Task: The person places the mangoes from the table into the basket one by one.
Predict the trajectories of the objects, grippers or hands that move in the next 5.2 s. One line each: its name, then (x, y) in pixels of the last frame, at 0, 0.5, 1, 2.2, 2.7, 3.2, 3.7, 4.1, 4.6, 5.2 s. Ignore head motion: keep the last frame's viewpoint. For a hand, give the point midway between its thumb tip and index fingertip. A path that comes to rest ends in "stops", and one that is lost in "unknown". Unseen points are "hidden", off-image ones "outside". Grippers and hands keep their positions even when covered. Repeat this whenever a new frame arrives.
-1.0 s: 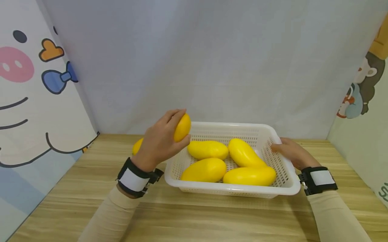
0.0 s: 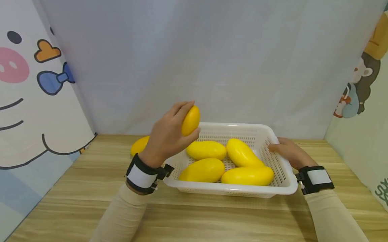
small orange-yellow mango: (190, 122) (199, 123) (201, 125) (200, 130) (198, 136) (195, 148) (195, 152) (193, 153) (189, 156) (189, 156)
left hand: (194, 116) (203, 119) (205, 119) (202, 124) (200, 131) (199, 141) (200, 141) (200, 141) (197, 143) (197, 144)

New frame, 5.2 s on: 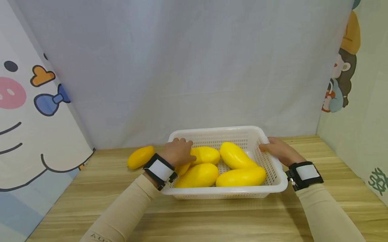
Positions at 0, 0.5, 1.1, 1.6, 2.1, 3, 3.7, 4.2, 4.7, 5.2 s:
left hand: (191, 150) (192, 149) (192, 135) (177, 125) (169, 129) (164, 136) (164, 136) (161, 133) (155, 131) (152, 130)

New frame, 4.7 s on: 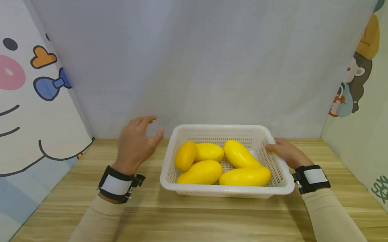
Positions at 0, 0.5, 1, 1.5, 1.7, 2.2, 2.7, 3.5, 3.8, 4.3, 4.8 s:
left hand: (159, 124) (156, 123) (154, 123) (154, 122) (153, 122) (152, 123) (153, 128) (151, 137) (151, 138) (153, 142) (152, 144)

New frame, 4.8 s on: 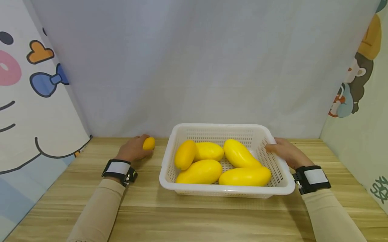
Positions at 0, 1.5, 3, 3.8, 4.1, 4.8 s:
small orange-yellow mango: (145, 145) (146, 140) (152, 127) (157, 124) (159, 125) (164, 125)
left hand: (151, 143) (150, 138) (157, 124) (161, 121) (164, 121) (169, 122)

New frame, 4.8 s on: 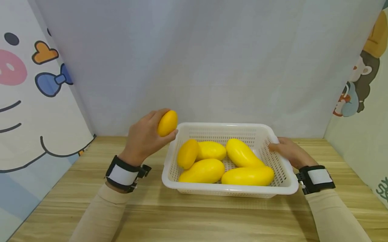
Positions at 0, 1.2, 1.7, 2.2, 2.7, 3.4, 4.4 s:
small orange-yellow mango: (167, 124) (175, 121) (181, 120) (187, 119) (193, 119) (204, 122) (217, 131)
left hand: (172, 121) (180, 117) (185, 117) (191, 117) (198, 116) (207, 120) (219, 129)

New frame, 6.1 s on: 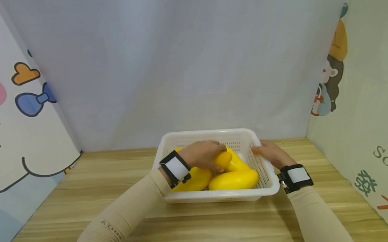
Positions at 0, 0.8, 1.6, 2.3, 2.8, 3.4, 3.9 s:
left hand: (221, 159) (223, 161) (222, 162) (226, 160) (223, 139) (207, 131) (198, 129)

